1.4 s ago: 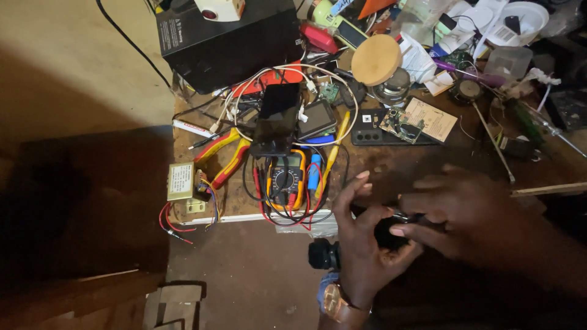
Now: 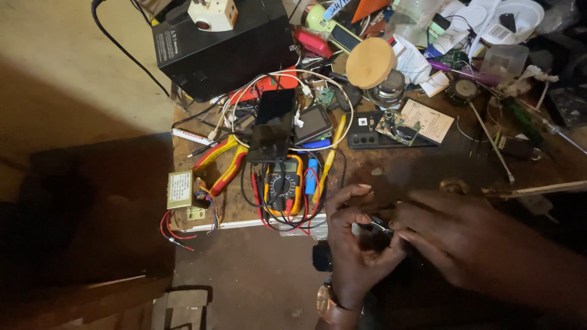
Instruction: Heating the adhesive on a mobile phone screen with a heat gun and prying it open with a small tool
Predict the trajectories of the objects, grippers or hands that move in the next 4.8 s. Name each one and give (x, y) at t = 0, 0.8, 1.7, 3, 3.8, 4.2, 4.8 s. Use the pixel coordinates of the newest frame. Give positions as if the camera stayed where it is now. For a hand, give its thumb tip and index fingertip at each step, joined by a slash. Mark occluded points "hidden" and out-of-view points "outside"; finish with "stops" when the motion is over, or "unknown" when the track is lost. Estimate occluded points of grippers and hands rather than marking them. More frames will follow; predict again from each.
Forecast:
black mobile phone: (382, 235) (399, 243) (392, 242) (399, 250) (386, 257) (387, 250) (385, 252)
left hand: (397, 229)/(369, 218) (420, 244)/(388, 221) (385, 227)/(377, 218) (387, 218)/(384, 220) (369, 218)/(364, 216) (372, 213)/(363, 213) (367, 213)/(361, 214)
right hand: (403, 242)/(395, 231) (416, 233)/(405, 230) (405, 226)/(399, 224) (417, 248)/(396, 231) (398, 253)/(398, 249) (400, 258)/(408, 262) (398, 258)/(411, 266)

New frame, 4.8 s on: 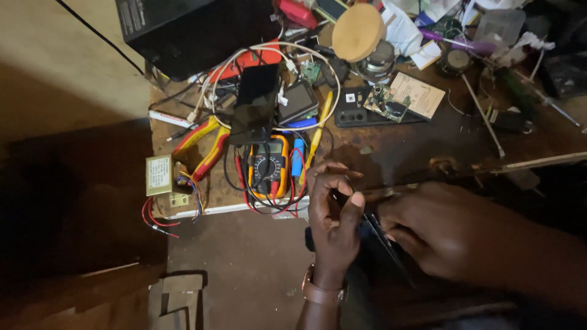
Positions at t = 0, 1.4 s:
black mobile phone: (375, 232) (362, 231)
left hand: (356, 192)/(350, 194) (333, 188)/(325, 186)
right hand: (388, 237)/(401, 244) (394, 269)/(405, 270)

